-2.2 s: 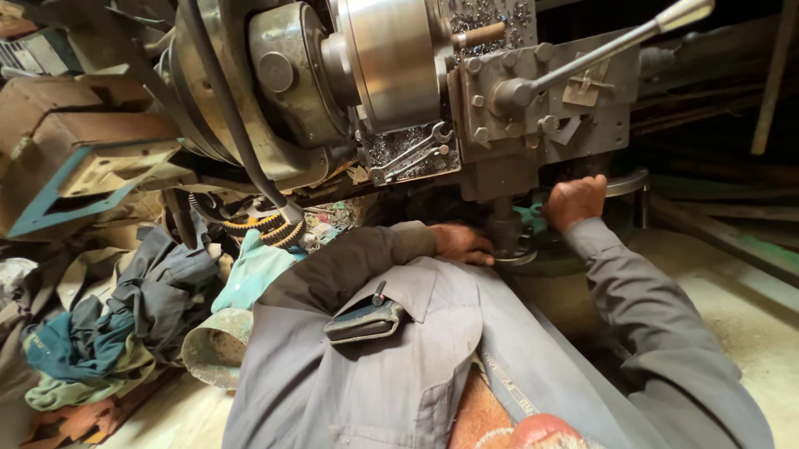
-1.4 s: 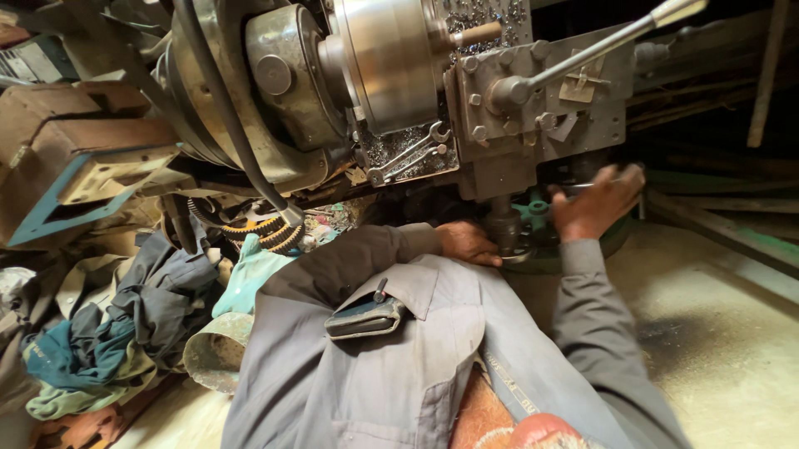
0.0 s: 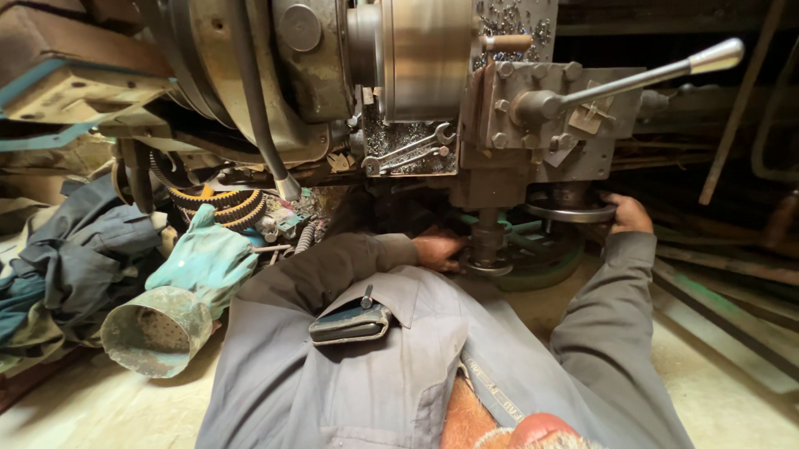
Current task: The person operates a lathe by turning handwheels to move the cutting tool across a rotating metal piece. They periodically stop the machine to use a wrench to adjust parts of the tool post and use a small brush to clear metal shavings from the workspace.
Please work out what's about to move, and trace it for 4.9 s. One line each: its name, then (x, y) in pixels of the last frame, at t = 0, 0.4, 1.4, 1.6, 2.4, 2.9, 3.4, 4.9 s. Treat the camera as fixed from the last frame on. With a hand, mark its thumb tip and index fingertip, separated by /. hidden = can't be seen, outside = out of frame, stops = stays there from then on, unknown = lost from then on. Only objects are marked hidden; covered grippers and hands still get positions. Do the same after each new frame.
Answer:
left hand: (460, 271)/(474, 243) (461, 271)/(466, 265) (492, 278)/(497, 285) (510, 292)/(514, 300) (477, 276)/(485, 283) (511, 290)/(527, 295) (521, 289)/(536, 289) (506, 274)/(517, 271)
right hand: (601, 190)/(590, 195) (601, 186)/(591, 190) (547, 217)/(549, 210) (528, 216)/(532, 207) (532, 222)/(541, 212) (535, 225)/(549, 214) (595, 228)/(615, 204) (586, 228)/(599, 218)

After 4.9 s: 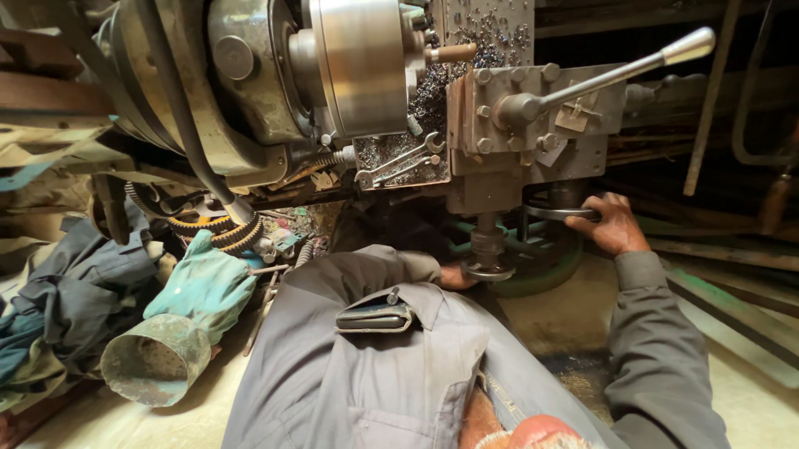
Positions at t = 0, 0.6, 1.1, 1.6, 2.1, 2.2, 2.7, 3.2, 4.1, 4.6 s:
small metal gauge with sliding rod: (574, 114) (574, 114) (574, 114) (574, 114) (574, 114) (574, 114) (574, 114) (567, 118) (485, 39) (487, 43)
long curved black lever: (185, 122) (185, 122) (185, 122) (185, 122) (185, 122) (185, 122) (185, 122) (201, 76) (215, 64) (217, 65)
left hand: (494, 274)/(506, 271) (479, 274)/(480, 272) (304, 255)/(321, 235) (89, 165)/outside (63, 140)/outside (55, 131)/outside (194, 159)/(144, 133) (242, 128)/(195, 103) (253, 126)/(209, 107) (255, 125)/(211, 106)
right hand: (570, 224)/(583, 212) (559, 224)/(580, 213) (545, 222)/(570, 216) (536, 219)/(561, 212) (533, 219)/(558, 215) (532, 218)/(557, 214) (588, 157)/(610, 130) (574, 112)/(600, 97) (492, 24)/(483, 16) (492, 32)/(488, 22)

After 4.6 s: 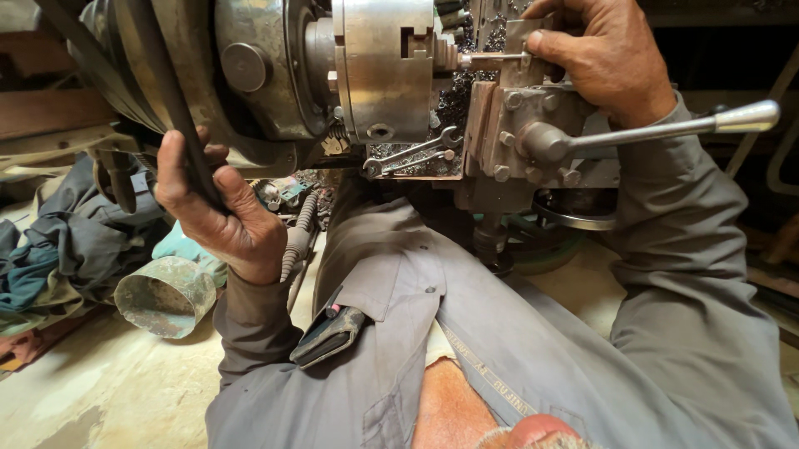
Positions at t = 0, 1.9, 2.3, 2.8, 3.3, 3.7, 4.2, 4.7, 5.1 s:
round steel lathe chuck: (387, 71) (377, 41) (383, 66) (392, 75) (393, 77) (394, 75) (381, 109) stops
small metal gauge with sliding rod: (524, 54) (631, 47) (559, 49) (534, 61) (532, 61) (536, 63) (624, 159) (610, 180) (610, 180)
long curved black lever: (172, 106) (197, 144) stops
left hand: (227, 169)/(173, 145) (423, 1)/outside (438, 125)/(409, 115) (438, 129)/(416, 130) (440, 129)/(417, 130) (440, 128)/(416, 131) (261, 268)/(233, 264) (65, 204)/outside (48, 167)/outside
right hand: (534, 42)/(530, 27) (648, 30)/(652, 16) (570, 30)/(567, 14) (546, 41)/(541, 26) (543, 44)/(538, 31) (540, 42)/(537, 28) (654, 142)/(664, 138) (647, 188)/(661, 172) (594, 254)/(608, 236)

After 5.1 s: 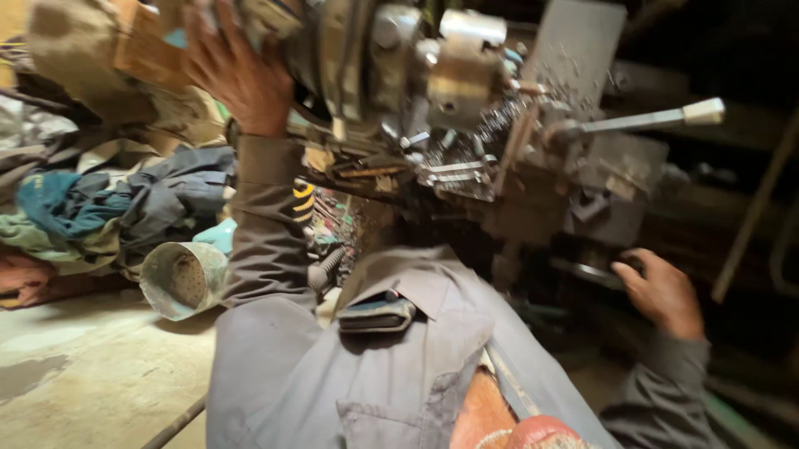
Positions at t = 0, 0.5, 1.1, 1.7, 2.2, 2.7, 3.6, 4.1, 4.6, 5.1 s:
small steel handwheel: (509, 288) (509, 288) (509, 288) (511, 304) (514, 306) (518, 302) (514, 298) (515, 293) (518, 291) (508, 280)
left hand: (271, 31)/outside (511, 77)/(497, 51) (481, 144)/(453, 104) (487, 294)/(496, 285) (493, 292)/(499, 288) (496, 292)/(492, 290) (497, 291)/(497, 292) (498, 288)/(496, 290) (497, 288)/(495, 290) (447, 233)/(456, 234)
right hand: (618, 268)/(630, 257) (591, 277)/(609, 268) (590, 273)/(621, 264) (592, 277)/(628, 273) (587, 272)/(627, 268) (601, 273)/(639, 263) (640, 267)/(657, 273) (641, 267)/(653, 269) (643, 267)/(658, 271) (632, 259)/(652, 261)

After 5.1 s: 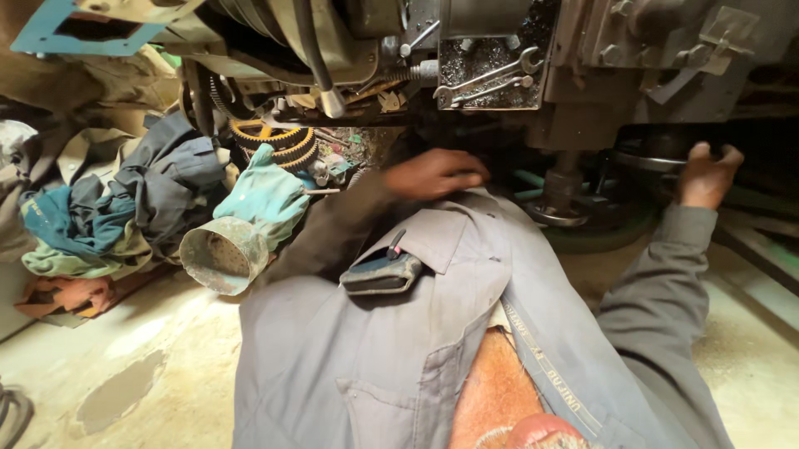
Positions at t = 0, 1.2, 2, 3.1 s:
left hand: (479, 181)/(489, 175) (363, 115)/(346, 107) (367, 126)/(368, 129) (415, 196)/(408, 172)
right hand: (706, 140)/(732, 135) (597, 190)/(591, 171) (484, 188)/(474, 156) outside

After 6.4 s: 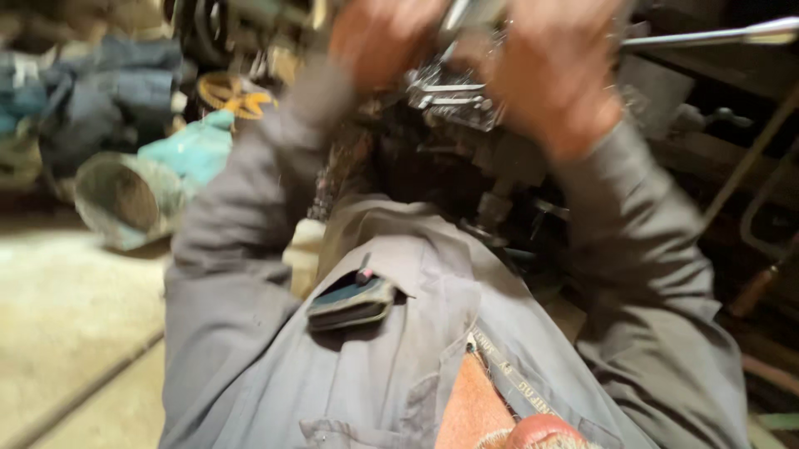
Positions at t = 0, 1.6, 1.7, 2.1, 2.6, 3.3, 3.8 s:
steel vernier caliper: (459, 15) (403, 46) stops

